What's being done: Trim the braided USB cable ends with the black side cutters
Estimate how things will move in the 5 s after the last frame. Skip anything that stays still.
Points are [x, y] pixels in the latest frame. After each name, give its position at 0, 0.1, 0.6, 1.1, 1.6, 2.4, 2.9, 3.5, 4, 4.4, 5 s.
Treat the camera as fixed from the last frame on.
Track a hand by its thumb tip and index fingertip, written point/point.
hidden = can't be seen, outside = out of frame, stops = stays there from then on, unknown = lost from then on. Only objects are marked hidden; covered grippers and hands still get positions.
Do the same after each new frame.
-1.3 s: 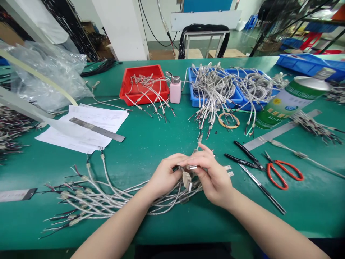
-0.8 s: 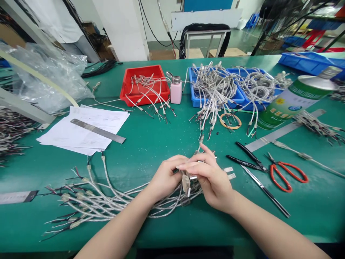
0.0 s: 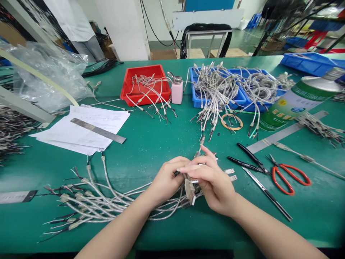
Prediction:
bunch of braided USB cables: [159, 206] [159, 206] [159, 206] [159, 206] [159, 206] [159, 206] [159, 206] [166, 201] [173, 191] [182, 171] [195, 179]
bunch of braided USB cables: [166, 186] [166, 186] [167, 187] [169, 187] [169, 188] [165, 186] [162, 184] [146, 171] [156, 159] stops
left hand: [189, 172]/[199, 174] [189, 172]/[199, 174] [189, 171]/[200, 173] [187, 173]/[202, 170] [187, 173]/[201, 171] [190, 194]/[187, 160] [177, 180]/[180, 169] [170, 154]/[169, 146] [180, 187]/[183, 185] [181, 167]/[180, 172] [193, 185]/[192, 169]
right hand: [200, 176]/[187, 178] [200, 177]/[188, 178] [188, 193]/[191, 188] [189, 186]/[194, 189] [187, 188]/[193, 190] [219, 144]/[221, 129] [231, 137]/[229, 132] [186, 194]/[186, 172] [192, 186]/[190, 180] [198, 173]/[194, 163] [198, 156]/[185, 156]

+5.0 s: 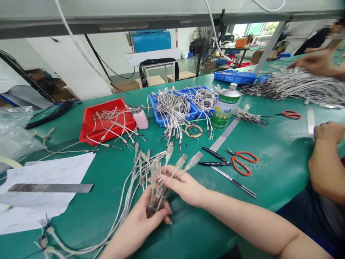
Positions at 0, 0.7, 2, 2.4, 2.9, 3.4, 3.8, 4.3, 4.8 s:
black side cutters: [216, 158] [200, 157] [179, 177] [167, 186] [169, 180] [179, 175] [165, 189] [167, 185] [177, 176]
bunch of braided USB cables: [154, 203] [131, 214] [134, 213] [136, 209] [141, 204] [142, 204] [137, 207] [136, 209] [140, 204]
left hand: [168, 207]/[167, 190] [152, 190]/[154, 184] [163, 195]/[162, 186] [162, 192]/[158, 187] [164, 194]/[161, 191] [166, 194]/[164, 191] [162, 193]/[157, 192] [164, 194]/[160, 195] [165, 194]/[165, 191]
right hand: [160, 178]/[155, 181] [192, 159]/[195, 157] [162, 171]/[168, 176] [161, 190]/[156, 182] [164, 183]/[164, 187] [165, 170]/[170, 176] [160, 188]/[158, 188] [160, 189]/[163, 192] [164, 172]/[171, 177]

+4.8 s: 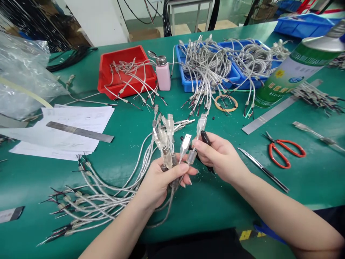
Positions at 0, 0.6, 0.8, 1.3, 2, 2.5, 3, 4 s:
black side cutters: [206, 149] [194, 149] [193, 153] [201, 152] [210, 134] [209, 139] stops
metal craft knife: [264, 170] [264, 170] [264, 170] [264, 170] [264, 170] [264, 170] [244, 166] [187, 156]
bunch of braided USB cables: [170, 173] [169, 172] [169, 171] [170, 176] [165, 170] [161, 169] [159, 174] [157, 172]
left hand: [191, 165]/[189, 161] [189, 163]/[185, 159] [189, 165]/[186, 159] [192, 171]/[187, 162] [186, 163]/[183, 155] [182, 160]/[179, 151] [178, 161]/[178, 157] [174, 160]/[172, 154]
right hand: [195, 141]/[199, 149] [192, 148]/[184, 150] [190, 154]/[187, 160] [191, 145]/[192, 152] [198, 141]/[201, 142] [245, 147]/[251, 151] unknown

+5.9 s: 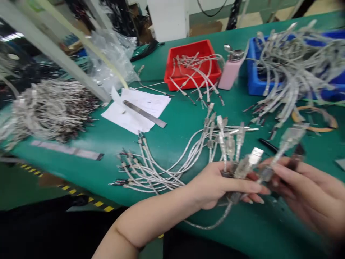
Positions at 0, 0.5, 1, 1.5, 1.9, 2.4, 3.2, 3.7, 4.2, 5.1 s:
metal craft knife: hidden [305, 171] [285, 171] [278, 168] [277, 167] [287, 164] [282, 169] [283, 167] hidden [344, 185]
bunch of braided USB cables: [232, 186] [224, 172] [227, 172] [225, 171] [225, 172] [225, 171] [227, 171] [226, 172] [237, 187] [226, 175]
left hand: [271, 192]/[258, 181] [256, 171]/[246, 163] [255, 171]/[246, 163] [254, 170]/[244, 160] [252, 170]/[243, 160] [251, 169]/[246, 160] [247, 167]/[247, 162] [249, 167]/[246, 164] [270, 192]/[264, 189] [260, 177]/[248, 163]

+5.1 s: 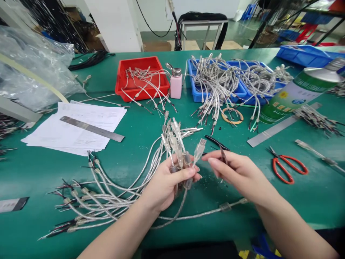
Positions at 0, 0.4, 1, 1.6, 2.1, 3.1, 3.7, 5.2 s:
metal craft knife: [224, 161] [239, 151] [227, 156] [204, 167] [204, 167] [204, 167] stops
left hand: [198, 169]/[192, 160] [203, 170]/[194, 170] [200, 170]/[196, 163] [193, 166]/[193, 154] [193, 166]/[194, 156] [193, 166]/[193, 155] [193, 166]/[193, 155] [194, 167]/[191, 158]
right hand: [207, 163]/[203, 167] [226, 141]/[222, 151] [225, 141]/[212, 141] [201, 169]/[194, 164] [201, 168]/[195, 167] [200, 167]/[198, 168] [203, 167]/[200, 163] [200, 165]/[202, 162]

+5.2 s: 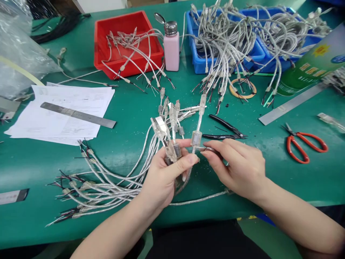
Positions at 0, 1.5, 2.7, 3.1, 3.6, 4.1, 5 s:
black side cutters: [226, 130] [226, 130] [218, 129] [244, 114] [211, 152] [211, 151] [217, 143]
metal craft knife: [211, 150] [230, 124] [259, 131] stops
bunch of braided USB cables: [172, 164] [174, 164] [174, 162] [175, 159] [181, 161] stops
left hand: [197, 155]/[192, 144] [196, 152]/[195, 145] [194, 150]/[189, 142] [194, 149]/[187, 142] [205, 154]/[200, 149] [207, 157]/[203, 151] [208, 157]/[204, 152]
right hand: [204, 152]/[205, 148] [229, 126]/[225, 117] [212, 141]/[214, 134] [242, 112]/[236, 107] [209, 158]/[200, 145] [212, 154]/[205, 151] [217, 140]/[207, 145]

